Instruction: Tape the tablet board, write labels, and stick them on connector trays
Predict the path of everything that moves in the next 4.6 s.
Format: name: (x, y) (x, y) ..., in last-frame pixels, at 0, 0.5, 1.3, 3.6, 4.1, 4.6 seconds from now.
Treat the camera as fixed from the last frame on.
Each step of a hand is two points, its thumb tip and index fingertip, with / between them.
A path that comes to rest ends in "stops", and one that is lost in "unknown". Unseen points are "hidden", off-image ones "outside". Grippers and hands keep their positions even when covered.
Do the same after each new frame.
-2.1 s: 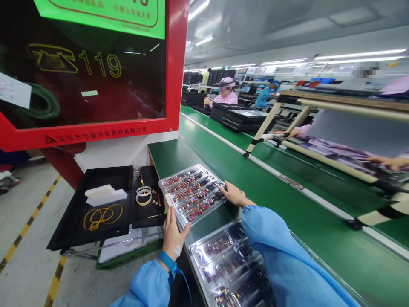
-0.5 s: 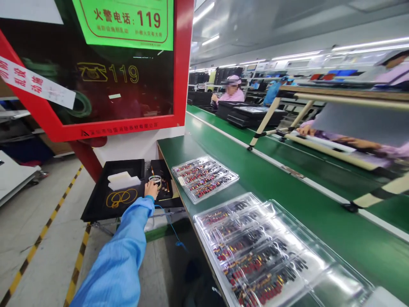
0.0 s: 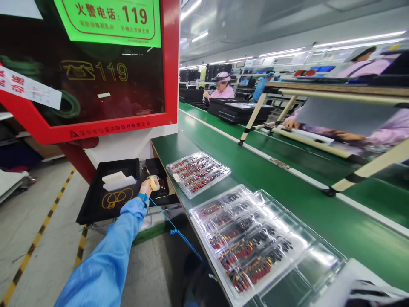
wide yellow masking tape roll: (160, 200) (185, 252) (201, 276) hidden (160, 176) (160, 176)
thin white tape roll: (151, 180) (151, 180) (151, 180) hidden hidden outside

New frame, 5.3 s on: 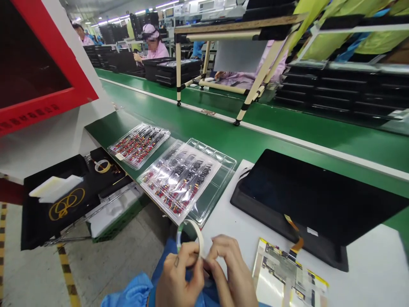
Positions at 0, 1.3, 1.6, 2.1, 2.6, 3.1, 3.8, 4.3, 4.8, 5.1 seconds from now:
thin white tape roll: (190, 240) (182, 233) (185, 236) (197, 251) (212, 235) (183, 196) (203, 211) (224, 228) (215, 223) (214, 218)
white tape strip label: hidden hidden hidden (230, 244) (275, 288) outside outside stops
left hand: (195, 254)/(202, 251) (194, 248)/(197, 232) (197, 251)/(204, 238) (203, 271)/(215, 271) (216, 259)/(230, 256) (183, 210)/(192, 207) unknown
right hand: (212, 256)/(207, 263) (203, 255)/(196, 245) (207, 259)/(200, 252) (229, 243)/(225, 248) (284, 290)/(275, 274) outside outside (243, 281)/(244, 267) (224, 236)/(219, 236) (223, 237)/(215, 236)

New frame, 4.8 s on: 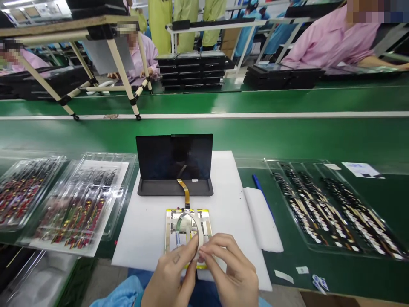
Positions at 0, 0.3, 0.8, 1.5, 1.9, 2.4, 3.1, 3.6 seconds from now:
thin white tape roll: (189, 236) (186, 230) (182, 230) (184, 233) (187, 233) (186, 233) (181, 231) (185, 232)
left hand: (193, 259)/(202, 230) (187, 257)/(198, 229) (186, 252)/(193, 224) (188, 253)/(192, 222) (192, 257)/(191, 224) (194, 256)/(188, 223) (188, 243)/(178, 210) (188, 246)/(185, 213)
right hand: (204, 246)/(200, 252) (203, 246)/(196, 252) (199, 241)/(195, 243) (201, 242)/(197, 240) (208, 248)/(201, 253) (207, 242)/(203, 246) (203, 253)/(201, 247) (204, 246)/(199, 249)

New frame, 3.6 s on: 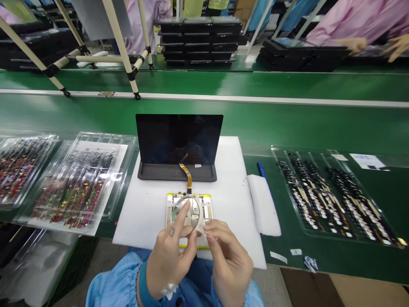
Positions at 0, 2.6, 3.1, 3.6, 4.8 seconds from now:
thin white tape roll: (188, 217) (151, 203) stops
blue marker pen: (262, 171) (306, 172) (355, 230) outside (346, 281)
blue pen cap: hidden (306, 189) (301, 236) (295, 294) (291, 279)
short white tape piece: (202, 229) (288, 242) stops
right hand: (209, 231)/(204, 233) (310, 154)/(308, 164) unknown

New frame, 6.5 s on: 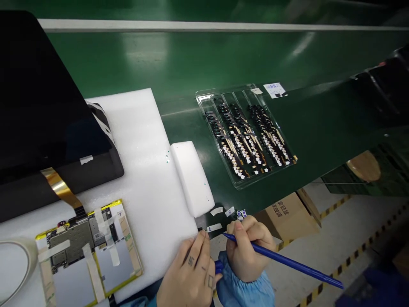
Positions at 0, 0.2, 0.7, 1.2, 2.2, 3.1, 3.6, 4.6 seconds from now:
blue marker pen: (282, 260) (275, 267) (269, 264) (268, 264) (267, 265) (269, 263) (276, 261) (275, 263)
right hand: (233, 218)/(243, 246) (225, 221)/(235, 238) (223, 216)/(237, 246) (222, 216)/(234, 245) (221, 217)/(236, 246) (223, 217)/(237, 247) (229, 218)/(243, 246) (226, 217)/(241, 246)

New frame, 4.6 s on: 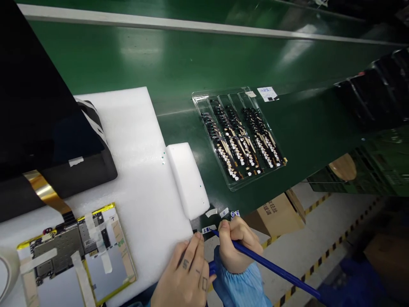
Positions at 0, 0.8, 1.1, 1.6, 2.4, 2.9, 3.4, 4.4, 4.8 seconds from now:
blue marker pen: (267, 264) (269, 264) (275, 263) (269, 262) (270, 264) (289, 263) (273, 235) (264, 225) (261, 223)
blue pen cap: (212, 269) (213, 269) (213, 269) (213, 268) (213, 268) (213, 268) (219, 275) (215, 249) (216, 251)
left hand: (213, 268)/(206, 255) (214, 268)/(207, 255) (214, 268)/(206, 253) (215, 268)/(206, 255) (216, 266)/(207, 254) (216, 271)/(208, 256) (224, 277)/(211, 259) (215, 247)/(211, 237) (216, 248)/(211, 242)
right hand: (221, 219)/(235, 248) (221, 218)/(235, 247) (227, 218)/(239, 246) (223, 217)/(235, 245) (223, 217)/(236, 245) (244, 219)/(252, 247) (285, 222)/(233, 216) (222, 202)/(236, 221) (223, 199)/(238, 221)

